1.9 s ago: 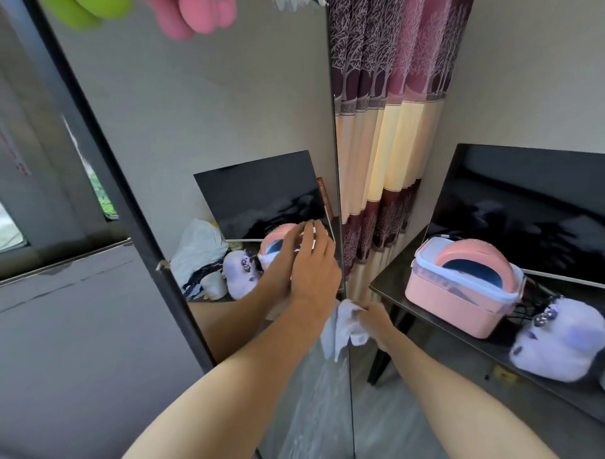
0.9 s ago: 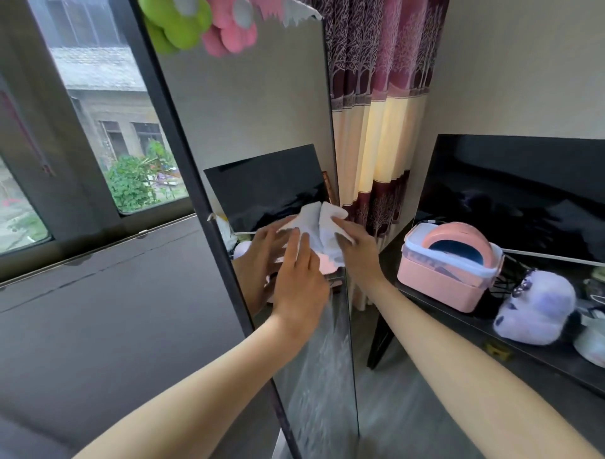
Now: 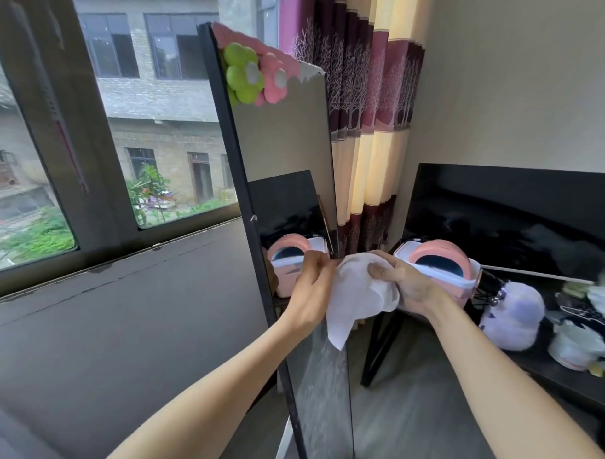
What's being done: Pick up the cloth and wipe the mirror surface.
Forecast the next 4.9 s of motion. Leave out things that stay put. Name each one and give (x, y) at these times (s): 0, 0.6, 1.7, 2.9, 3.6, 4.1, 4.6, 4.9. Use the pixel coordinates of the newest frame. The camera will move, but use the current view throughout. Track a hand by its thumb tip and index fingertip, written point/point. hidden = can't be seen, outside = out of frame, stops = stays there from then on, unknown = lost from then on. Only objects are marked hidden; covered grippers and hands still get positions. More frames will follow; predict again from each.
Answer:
white cloth: (357, 292) (354, 293) (299, 272) (310, 382) (309, 349) (323, 372) (324, 425) (321, 318)
left hand: (335, 257)/(334, 261) (333, 282)/(332, 271) (261, 281)/(265, 266) (281, 353)/(275, 377) (286, 367)/(282, 386) (284, 368)/(284, 386) (280, 375)/(289, 392) (286, 371)/(290, 391)
right hand: (368, 271)/(352, 261) (365, 259)/(333, 270) (307, 281)/(302, 260) (316, 356)/(323, 343) (310, 339)/(316, 328) (322, 369)/(332, 348) (328, 401)/(328, 392) (321, 324)/(325, 310)

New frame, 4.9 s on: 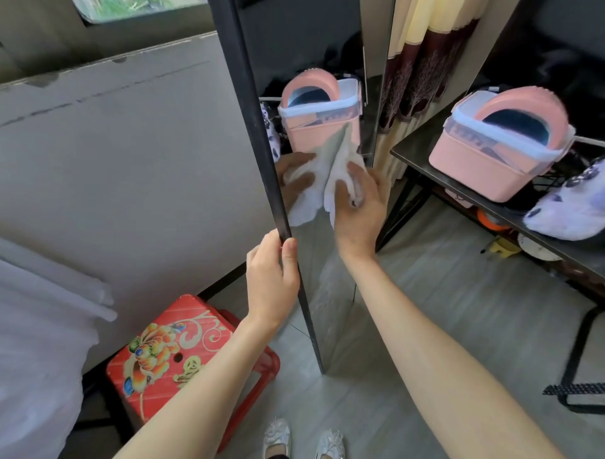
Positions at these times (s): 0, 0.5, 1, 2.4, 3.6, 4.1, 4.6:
white cloth: (342, 175) (348, 217) (348, 278) (357, 163) (375, 134) (385, 153) (381, 211)
left hand: (287, 235)/(289, 259) (280, 236)/(280, 259) (281, 245)/(281, 270) (341, 254)/(346, 230) (341, 221)/(341, 205) (347, 205)/(346, 190) (341, 206)/(342, 189)
right hand: (342, 183)/(349, 165) (359, 209)/(359, 196) (351, 258)/(345, 250) (362, 157)/(359, 140) (384, 133)/(384, 119) (396, 144)/(393, 137) (382, 189)/(377, 189)

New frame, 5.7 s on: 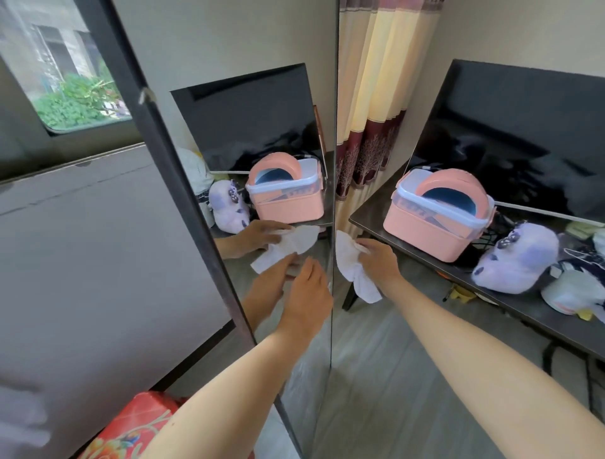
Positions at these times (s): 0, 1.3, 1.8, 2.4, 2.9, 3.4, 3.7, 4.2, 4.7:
white cloth: (354, 265) (296, 320) (282, 406) (298, 408) (324, 418) (334, 423) (339, 437) (334, 453) (335, 437)
left hand: (313, 292)/(315, 275) (243, 408)/(250, 400) (263, 385)/(273, 363) (281, 403)/(267, 374) (287, 411)/(288, 399) (288, 417)/(286, 398) (295, 442)/(296, 432) (332, 429)/(335, 427) (336, 415)/(336, 419)
right hand: (363, 256)/(352, 245) (307, 309)/(303, 280) (290, 388)/(286, 369) (304, 399)/(303, 379) (328, 409)/(332, 394) (341, 404)/(341, 396) (347, 410)/(350, 401) (346, 422)/(345, 418) (331, 433)/(339, 409)

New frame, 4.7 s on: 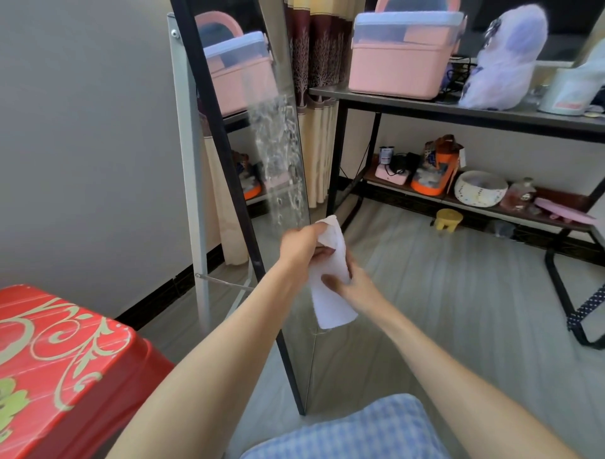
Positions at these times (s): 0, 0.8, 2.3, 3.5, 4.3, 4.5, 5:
white cloth: (331, 274) (361, 289) (255, 48) (263, 107) (278, 199) (276, 136) (249, 58)
left hand: (325, 229)/(325, 232) (356, 265)/(349, 231) (215, 93)/(172, 51) (182, 88)/(155, 46) (186, 87)/(159, 51) (182, 89)/(147, 51) (173, 58)/(139, 2)
right hand: (323, 273)/(330, 248) (378, 251)/(363, 245) (253, 40)/outside (270, 87)/(269, 67) (287, 180)/(286, 185) (284, 121)/(280, 115) (257, 44)/(265, 22)

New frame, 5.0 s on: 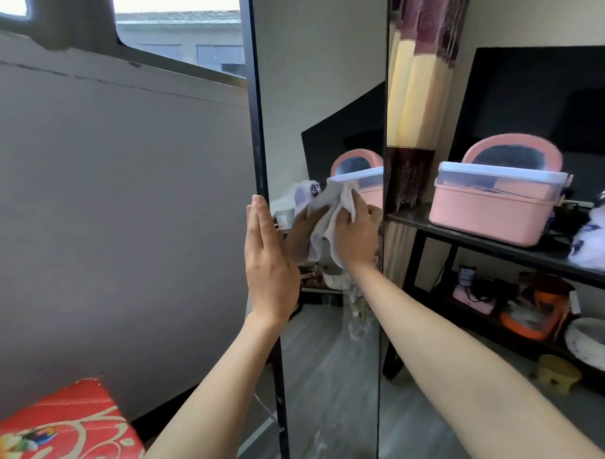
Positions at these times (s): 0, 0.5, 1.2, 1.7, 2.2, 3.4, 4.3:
white cloth: (337, 220) (352, 315) (358, 307) (361, 206) (373, 302) (378, 303) (365, 287)
left hand: (273, 232)/(258, 197) (270, 235)/(255, 199) (266, 234)/(251, 200) (274, 249)/(258, 199) (272, 244)/(265, 201) (272, 247)/(258, 199) (271, 239)/(259, 199)
right hand: (347, 212)/(357, 191) (364, 310)/(366, 298) (364, 298)/(364, 295) (366, 201)/(373, 181) (389, 292)/(391, 291) (382, 291)/(383, 292) (377, 272)/(372, 273)

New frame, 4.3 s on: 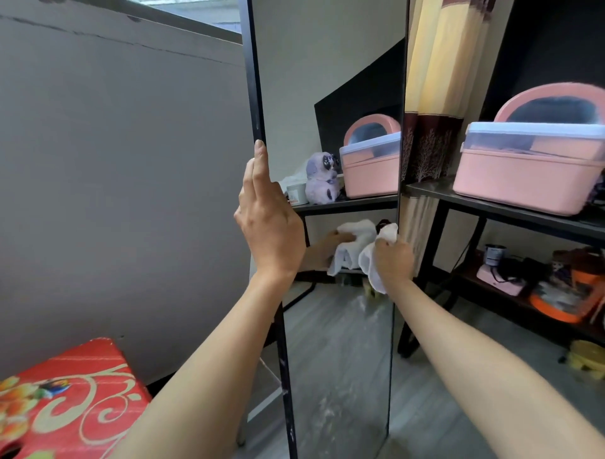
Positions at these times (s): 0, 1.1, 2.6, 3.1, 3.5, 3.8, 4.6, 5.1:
white cloth: (376, 256) (331, 294) (322, 354) (313, 275) (338, 392) (337, 298) (364, 314) (377, 293)
left hand: (268, 191)/(254, 147) (277, 250)/(262, 213) (273, 308)/(247, 273) (269, 311)/(243, 277) (271, 312)/(249, 278) (277, 313)/(261, 277) (273, 312)/(262, 286) (271, 311)/(264, 283)
right hand: (390, 239)/(385, 241) (333, 290)/(332, 281) (324, 349)/(323, 343) (314, 274)/(325, 249) (347, 373)/(349, 366) (338, 299)/(341, 290) (366, 314)/(361, 308) (380, 294)/(388, 282)

